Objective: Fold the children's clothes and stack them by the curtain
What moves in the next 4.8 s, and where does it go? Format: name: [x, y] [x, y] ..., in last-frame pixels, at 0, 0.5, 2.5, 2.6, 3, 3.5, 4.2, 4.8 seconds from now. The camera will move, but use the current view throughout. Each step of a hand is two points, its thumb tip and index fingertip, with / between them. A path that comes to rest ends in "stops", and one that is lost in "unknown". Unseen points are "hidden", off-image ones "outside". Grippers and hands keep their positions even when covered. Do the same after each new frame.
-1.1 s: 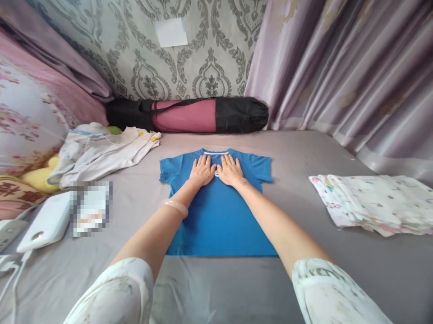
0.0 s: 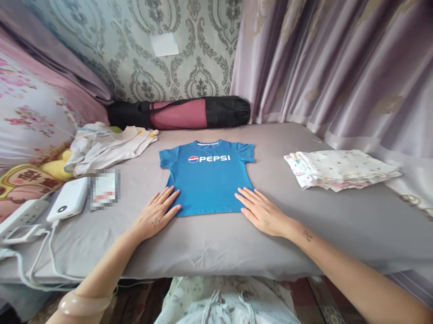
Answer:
left hand: [178, 207]/[180, 191] [198, 174]/[200, 176] unknown
right hand: [243, 210]/[235, 195] [257, 182]/[254, 190] [247, 201]/[241, 198] [247, 203]/[240, 201] [247, 202]/[239, 204] [251, 208]/[236, 204] [226, 159]/[228, 153] [223, 148]/[227, 142]

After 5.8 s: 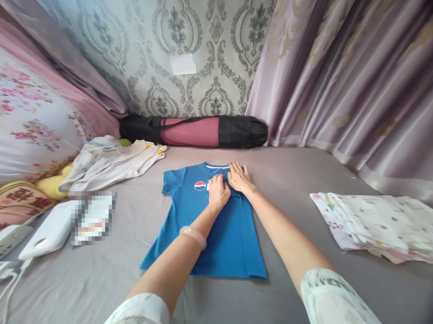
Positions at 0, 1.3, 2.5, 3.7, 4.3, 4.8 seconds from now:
blue Pepsi T-shirt: [209, 218] [209, 218] [216, 217] [219, 218] [216, 219] [206, 223]
left hand: [223, 184]/[226, 177] [222, 186]/[226, 179] [223, 174]/[221, 173] [238, 185]/[242, 181] [228, 190]/[232, 185] [220, 188]/[224, 180]
right hand: [230, 172]/[231, 165] [234, 230]/[241, 211] [239, 179]/[239, 172] [246, 174]/[241, 172] [232, 175]/[239, 169] [230, 175]/[236, 168]

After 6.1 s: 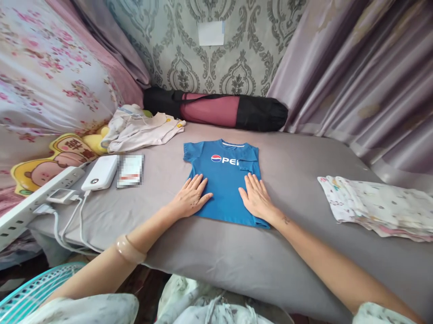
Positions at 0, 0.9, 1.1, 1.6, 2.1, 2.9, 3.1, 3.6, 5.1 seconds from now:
left hand: [212, 196]/[207, 180] [184, 185]/[183, 187] [184, 187]/[182, 191] [183, 188]/[181, 194] [185, 190]/[183, 194] [204, 200]/[211, 194] [205, 198]/[210, 192] [199, 206]/[202, 201] [212, 203]/[213, 189]

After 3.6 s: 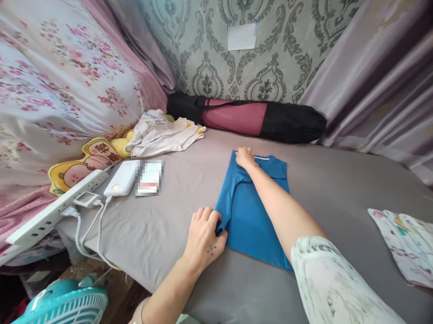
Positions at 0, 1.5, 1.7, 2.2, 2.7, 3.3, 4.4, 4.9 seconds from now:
left hand: [217, 230]/[221, 224] [233, 229]/[233, 210] [229, 224]/[230, 209] [208, 187]/[214, 176] [229, 164]/[238, 158] [226, 166]/[232, 161] [230, 163]/[236, 158] [230, 161]/[238, 157]
right hand: [238, 153]/[236, 153] [225, 158]/[231, 152] [225, 159]/[231, 152] [222, 170]/[228, 161] [217, 185]/[227, 173] [208, 207]/[215, 189] [259, 162]/[260, 164] [251, 160]/[250, 159]

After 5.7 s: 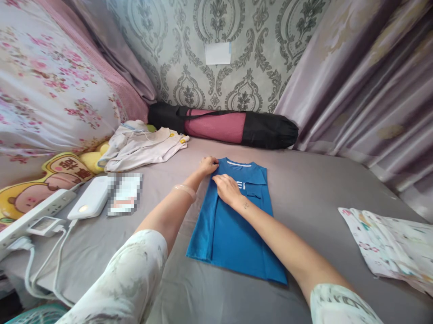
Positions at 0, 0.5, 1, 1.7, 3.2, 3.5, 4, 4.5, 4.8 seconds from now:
left hand: [217, 166]/[219, 164] [205, 172]/[210, 169] [204, 174]/[210, 169] [207, 174]/[212, 170] [233, 183]/[227, 172] [233, 183]/[226, 171] [222, 220]/[216, 197] [224, 279]/[226, 247] [224, 270]/[220, 266]
right hand: [219, 183]/[212, 182] [216, 169]/[220, 160] [210, 170]/[216, 163] [212, 176]/[216, 167] [243, 181]/[252, 173] [244, 180]/[252, 172] [252, 222]/[262, 206] [245, 272]/[250, 242] [247, 278]/[238, 258]

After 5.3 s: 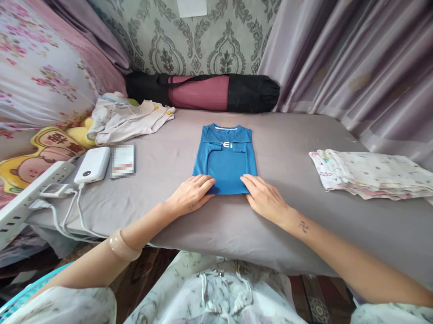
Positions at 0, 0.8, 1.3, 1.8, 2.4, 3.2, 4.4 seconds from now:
left hand: [213, 194]/[216, 184] [200, 170]/[199, 174] [200, 166]/[197, 166] [223, 161]/[223, 147] [225, 164]/[223, 152] [213, 165]/[210, 153] [221, 182]/[221, 179]
right hand: [251, 192]/[239, 178] [252, 173]/[251, 174] [254, 172]/[254, 171] [231, 158]/[234, 144] [230, 162]/[229, 148] [239, 162]/[243, 151] [231, 176]/[224, 172]

